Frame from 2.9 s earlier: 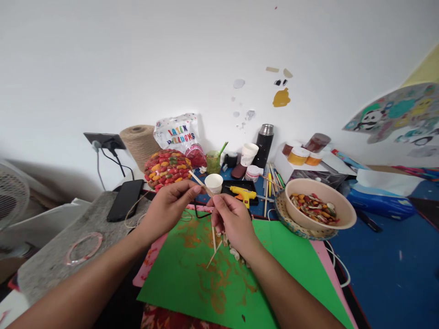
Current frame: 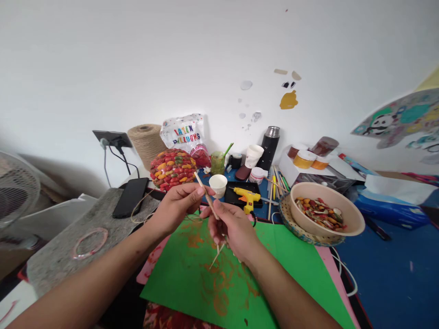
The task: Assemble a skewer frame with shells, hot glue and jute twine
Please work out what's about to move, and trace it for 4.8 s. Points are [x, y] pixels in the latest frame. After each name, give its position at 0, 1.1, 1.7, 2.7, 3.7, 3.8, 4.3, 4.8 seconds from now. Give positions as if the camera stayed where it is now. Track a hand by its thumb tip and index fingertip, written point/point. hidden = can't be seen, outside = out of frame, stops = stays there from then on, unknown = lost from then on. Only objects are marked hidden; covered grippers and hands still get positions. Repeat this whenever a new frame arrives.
loose strand of jute twine: [138, 207] [138, 208] [137, 208] [137, 209] [136, 217] stops
left hand: [205, 187]/[212, 195] [208, 187]/[209, 197] [206, 189]/[216, 195] [209, 192]/[214, 199] [212, 194]/[207, 206] [214, 195]/[206, 206] [210, 193]/[206, 209] [208, 193]/[205, 209]

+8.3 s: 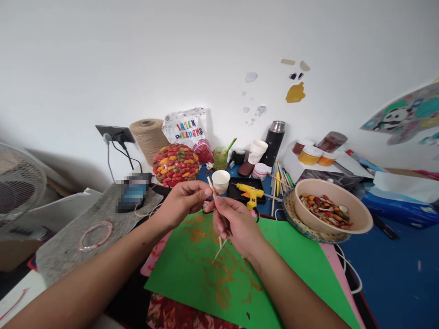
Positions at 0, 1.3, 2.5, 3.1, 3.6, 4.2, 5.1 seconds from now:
left hand: [215, 191]/[213, 199] [212, 188]/[211, 195] [211, 185]/[211, 192] [210, 185]/[212, 193] [210, 184]/[205, 194] [211, 184]/[203, 193] [207, 185]/[211, 192]

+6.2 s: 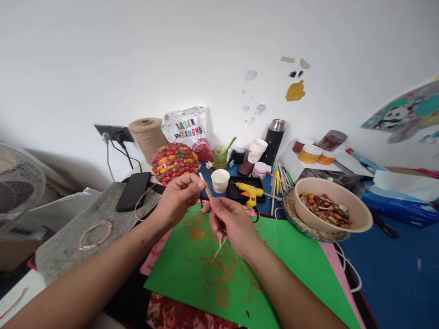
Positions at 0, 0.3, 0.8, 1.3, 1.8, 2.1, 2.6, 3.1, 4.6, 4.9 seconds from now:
left hand: [206, 181]/[200, 191] [206, 180]/[208, 187] [206, 181]/[203, 191] [206, 180]/[200, 190] [206, 181]/[201, 191] [206, 182]/[206, 190] [206, 183]/[199, 193] [206, 183]/[203, 193] [206, 181]/[208, 188] [205, 181]/[200, 192]

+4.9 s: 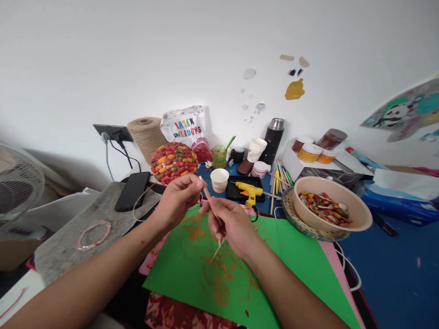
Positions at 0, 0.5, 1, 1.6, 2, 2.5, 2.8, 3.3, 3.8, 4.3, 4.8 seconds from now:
twine-wrapped wooden skewer: [209, 196] [208, 196] [210, 196] [199, 190] [192, 189] [188, 191] [190, 195] [195, 205] [207, 216] [215, 215] [219, 215]
yellow hot glue gun: [250, 190] [250, 190] [250, 190] [250, 190] [250, 190] [247, 190] [247, 190] [248, 183] [239, 170] [228, 173] [234, 174]
loose strand of jute twine: [139, 203] [137, 203] [135, 202] [115, 200] [104, 202] [93, 202] [92, 203] [93, 204] [110, 200] [126, 200] [131, 200]
left hand: [204, 180]/[199, 192] [204, 180]/[199, 192] [204, 181]/[208, 189] [190, 171]/[196, 177] [187, 171]/[194, 179] [184, 171]/[193, 180] [187, 174]/[195, 183] [197, 182]/[203, 192] [210, 192]/[213, 200] [218, 195]/[218, 200] [218, 194]/[218, 199]
right hand: [211, 195]/[203, 213] [211, 194]/[200, 212] [213, 194]/[205, 214] [212, 197]/[208, 214] [262, 183]/[260, 198] [254, 191]/[253, 204] [247, 191]/[247, 207] [245, 190]/[249, 209] [219, 190]/[221, 190] [213, 199]/[210, 191] [217, 199]/[215, 193]

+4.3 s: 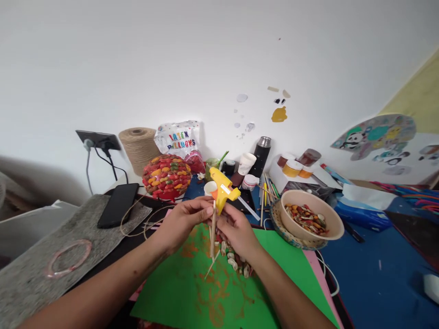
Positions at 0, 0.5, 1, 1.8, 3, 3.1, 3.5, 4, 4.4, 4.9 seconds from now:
twine-wrapped wooden skewer: [213, 229] [216, 230] [216, 230] [221, 238] [201, 209] [201, 209] [201, 210] [202, 213] stops
yellow hot glue gun: [224, 187] [228, 188] [231, 188] [227, 190] [240, 198] [237, 199] [233, 203] stops
left hand: [217, 210]/[216, 214] [217, 209]/[216, 213] [217, 210]/[215, 216] [219, 216]/[220, 221] [201, 191]/[201, 197] [202, 192]/[202, 199] [203, 193]/[202, 201] [204, 195]/[203, 204] stops
right hand: [212, 214]/[207, 206] [213, 213]/[211, 207] [218, 210]/[214, 201] [217, 211]/[217, 208] [231, 200]/[223, 207] [228, 202]/[221, 212] [224, 207]/[223, 226] [224, 208]/[225, 231] stops

